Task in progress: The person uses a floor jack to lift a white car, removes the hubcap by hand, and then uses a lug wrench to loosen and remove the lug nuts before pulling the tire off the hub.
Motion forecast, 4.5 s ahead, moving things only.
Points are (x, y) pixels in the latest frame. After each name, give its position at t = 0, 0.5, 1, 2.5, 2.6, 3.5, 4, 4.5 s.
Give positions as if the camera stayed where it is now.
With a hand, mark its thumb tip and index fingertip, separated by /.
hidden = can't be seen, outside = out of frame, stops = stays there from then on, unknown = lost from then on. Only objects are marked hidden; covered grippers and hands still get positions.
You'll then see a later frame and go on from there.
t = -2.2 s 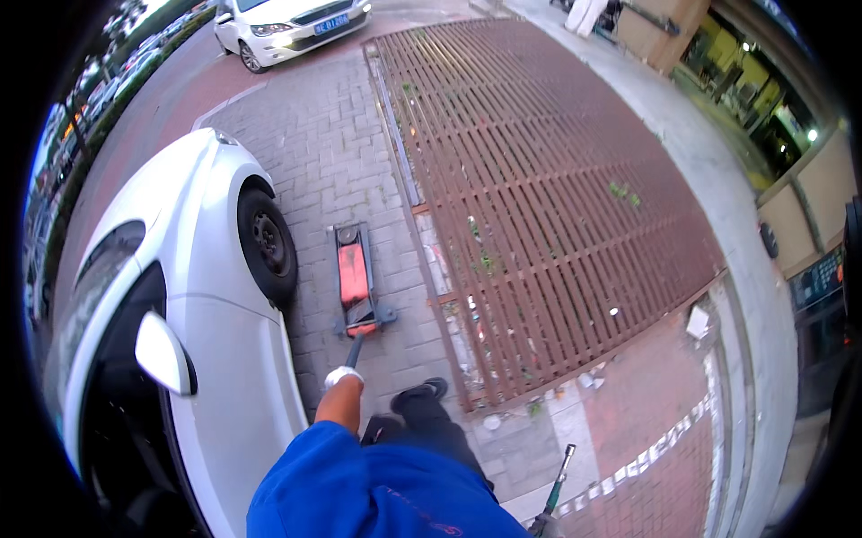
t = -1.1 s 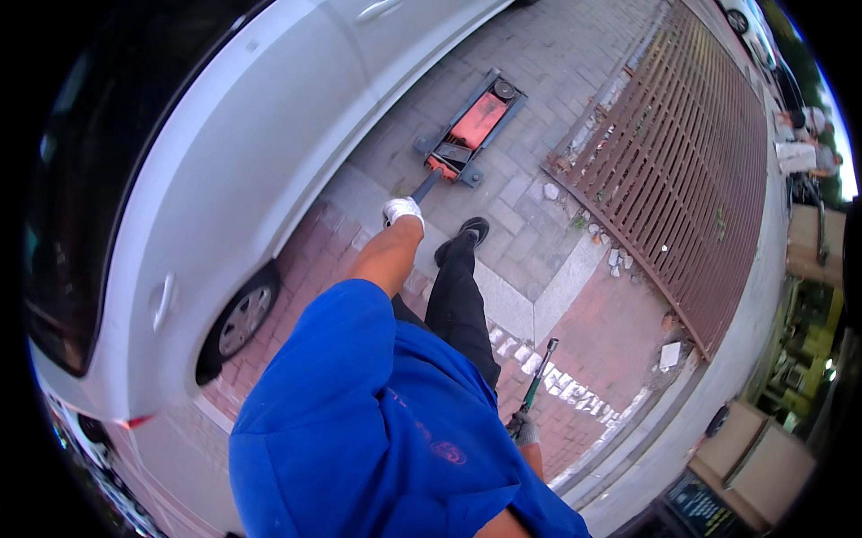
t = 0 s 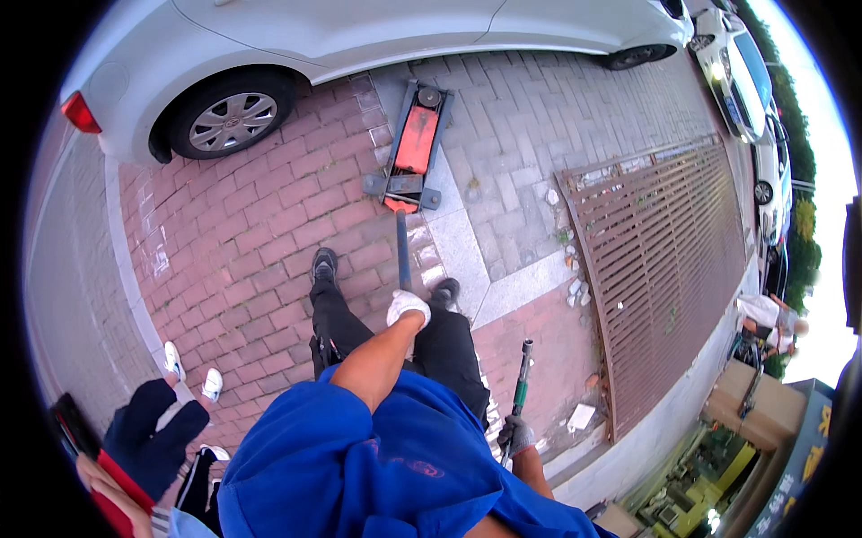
red and black floor jack: (415, 148) (432, 156) (423, 174) (396, 148) (399, 130) (383, 114) stops
cross lug wrench with green grips: (517, 408) (581, 395) (562, 418) (613, 206) (612, 213) (558, 309) (410, 286) (315, 213)
left hand: (416, 302)/(402, 297) (518, 294)/(514, 299) (538, 275)/(543, 278) (451, 169)/(455, 165) (431, 144)/(433, 144) (323, 231)/(324, 232) (246, 372)/(247, 373) (170, 318)/(174, 318)
right hand: (508, 416)/(513, 422) (574, 406)/(577, 410) (557, 423)/(560, 427) (608, 216)/(612, 220) (602, 217)/(607, 221) (558, 321)/(562, 326) (412, 290)/(417, 296) (320, 226)/(323, 227)

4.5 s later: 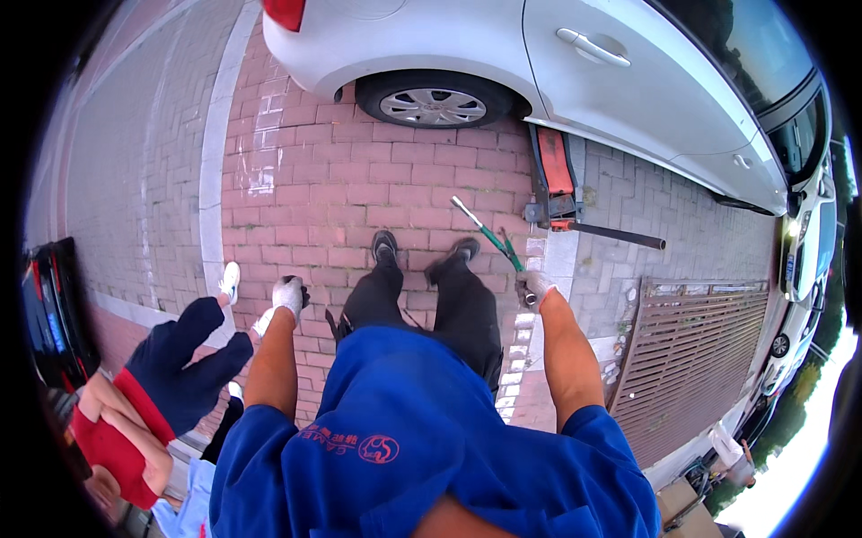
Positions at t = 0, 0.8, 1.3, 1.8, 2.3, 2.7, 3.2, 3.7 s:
cross lug wrench with green grips: (519, 266) (468, 182) stops
silver hubcap: (432, 106) (432, 106) (433, 106) (429, 115) (435, 109) (447, 132) (487, 173) (511, 249)
left hand: (298, 277)/(299, 276) (390, 101)/(395, 98) (401, 105)/(399, 105) (402, 116)/(400, 106) (416, 115)/(412, 110) (429, 140)/(421, 141) (467, 183)/(469, 181) (494, 238)/(494, 237)
right hand: (515, 277)/(520, 281) (460, 130)/(460, 124) (433, 102)/(441, 90) (424, 113)/(430, 109) (434, 116)/(440, 107) (448, 134)/(454, 134) (486, 190)/(495, 197) (490, 267)/(508, 271)

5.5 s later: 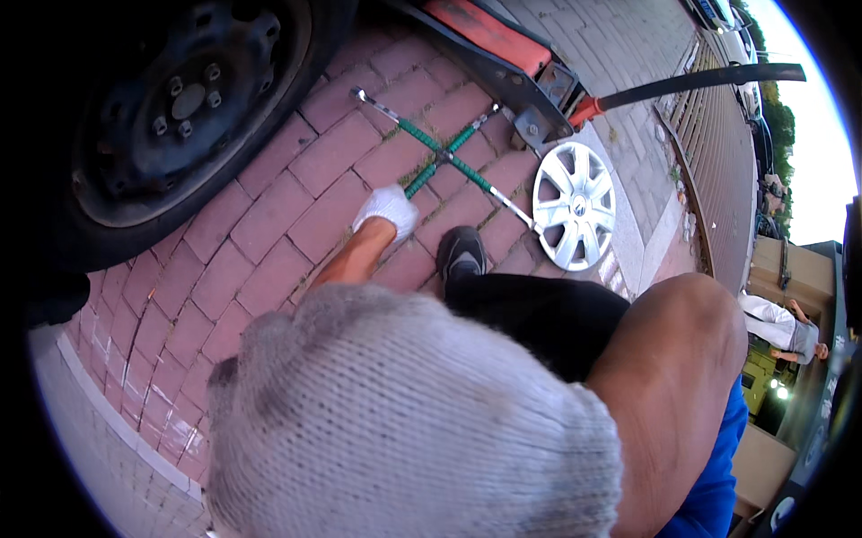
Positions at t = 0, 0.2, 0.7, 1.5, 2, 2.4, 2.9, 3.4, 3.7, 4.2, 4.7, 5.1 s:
cross lug wrench with green grips: (444, 156) (406, 171) (385, 242) (434, 213) (274, 318) (324, 274) (286, 221) (207, 226) (278, 199) (394, 133) (316, 169) (312, 154)
left hand: (408, 204)/(397, 202) (383, 216)/(377, 211) (321, 270)/(311, 264) (293, 249)/(285, 238) (296, 204)/(292, 202) (284, 175)/(287, 143) (320, 282)/(300, 274) (283, 305)/(270, 282) (262, 293)/(257, 288) (286, 272)/(274, 263) (294, 259)/(278, 244) (293, 243)/(281, 225)
right hand: (444, 443)/(427, 431) (439, 469)/(422, 460) (429, 254)/(440, 252) (398, 213)/(416, 237) (405, 224)/(428, 224) (376, 205)/(398, 227) (355, 179)/(386, 216) (353, 188)/(372, 231) (328, 196)/(350, 234) (479, 94)/(474, 101) (495, 88)/(482, 90) (515, 84)/(504, 86)

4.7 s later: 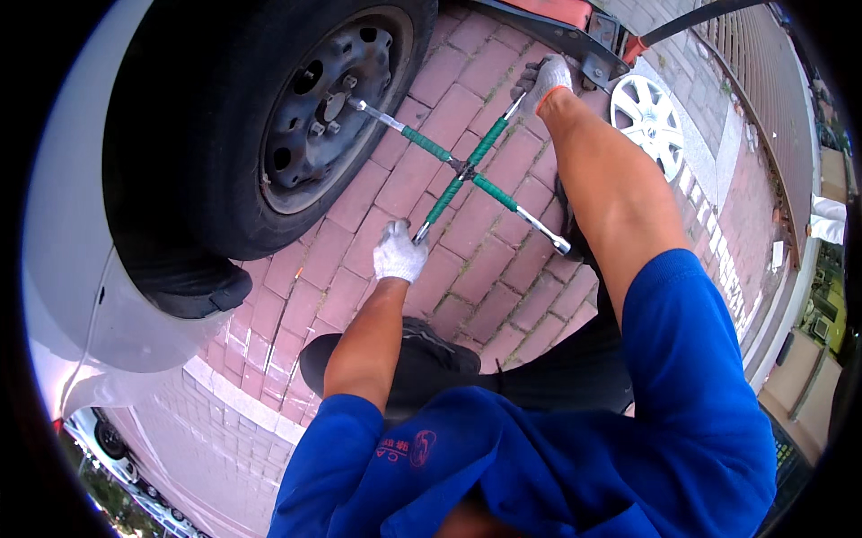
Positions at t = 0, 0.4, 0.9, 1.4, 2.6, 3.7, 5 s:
cross lug wrench with green grips: (465, 171) (469, 147) (392, 179) (482, 179) (471, 200) (457, 174) (469, 179)
left hand: (424, 235)/(406, 227) (420, 223)/(404, 211) (435, 204)/(420, 201) (438, 228)/(430, 226) (418, 278)/(406, 283) (425, 227)/(420, 228) (427, 248)/(416, 253)
right hand: (543, 59)/(534, 64) (558, 53)/(551, 58) (549, 54)/(538, 60) (575, 67)/(566, 81) (547, 89)/(539, 97) (554, 76)/(548, 93) (555, 45)/(553, 57)

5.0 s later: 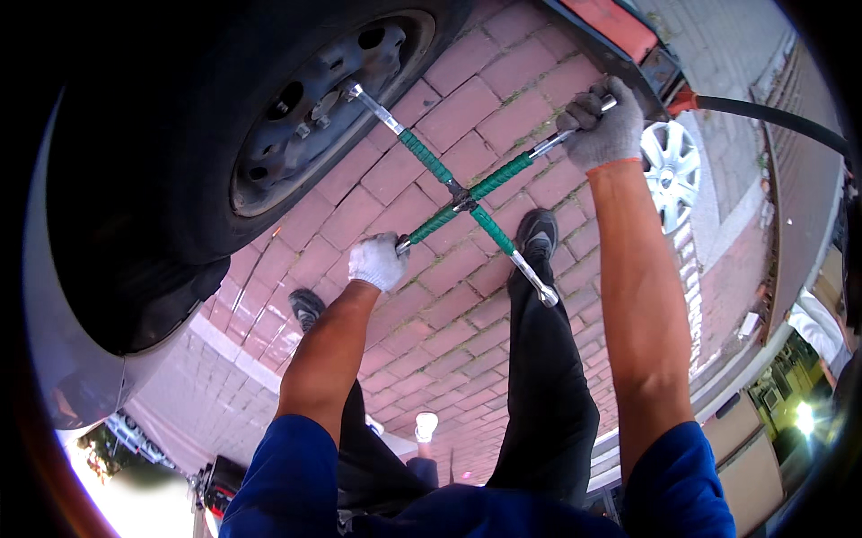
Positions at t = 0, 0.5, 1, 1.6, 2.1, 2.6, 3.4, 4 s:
cross lug wrench with green grips: (463, 199) (462, 204) (456, 212) (517, 177) (471, 269) (453, 249) (450, 221) (448, 210)
left hand: (406, 246)/(395, 247) (193, 198)/(150, 168) (177, 154)/(136, 157) (185, 143)/(153, 135) (143, 163)/(111, 157) (175, 184)/(106, 167) (86, 156)/(61, 138) (89, 117)/(57, 149)
right hand: (612, 78)/(604, 93) (602, 95)/(587, 107) (590, 96)/(569, 101) (549, 96)/(546, 90) (588, 178)/(571, 163) (520, 183)/(524, 162) (442, 205)/(457, 235) (444, 180)/(450, 214)

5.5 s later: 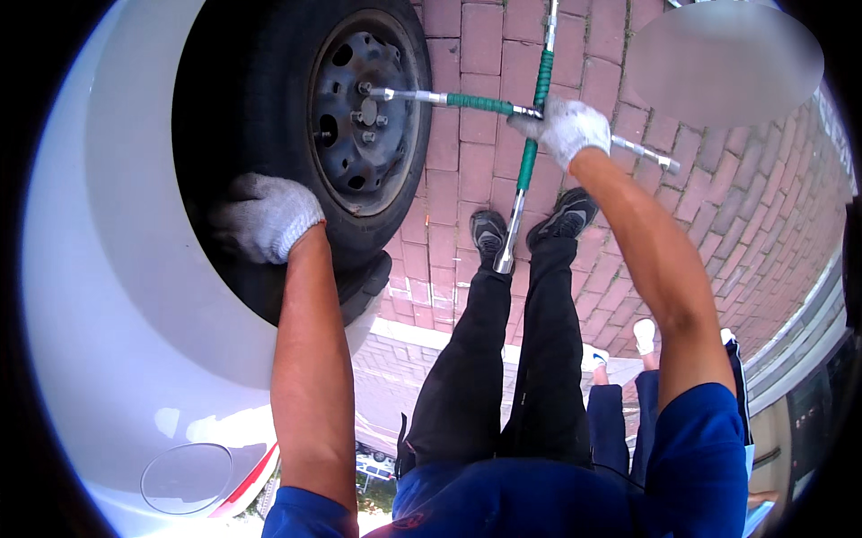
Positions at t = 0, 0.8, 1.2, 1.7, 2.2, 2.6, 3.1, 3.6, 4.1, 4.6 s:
cross lug wrench with green grips: (536, 117) (514, 123) (514, 118) (515, 129) (524, 136) (500, 147) (501, 171) (502, 208) (507, 160) (526, 161)
left hand: (243, 183)/(218, 211) (242, 182)/(215, 211) (250, 185)/(223, 214) (279, 191)/(250, 202) (266, 195)/(245, 211) (279, 204)/(253, 217) (258, 219)/(236, 244) (258, 225)/(237, 253) (259, 230)/(241, 251) (257, 226)/(232, 256)
right hand: (514, 122)/(547, 122) (490, 127)/(529, 131) outside/(504, 8) outside outside/(517, 5) outside outside/(501, 23) (468, 217)/(469, 218) (475, 301)/(482, 291) (503, 153)/(532, 158)

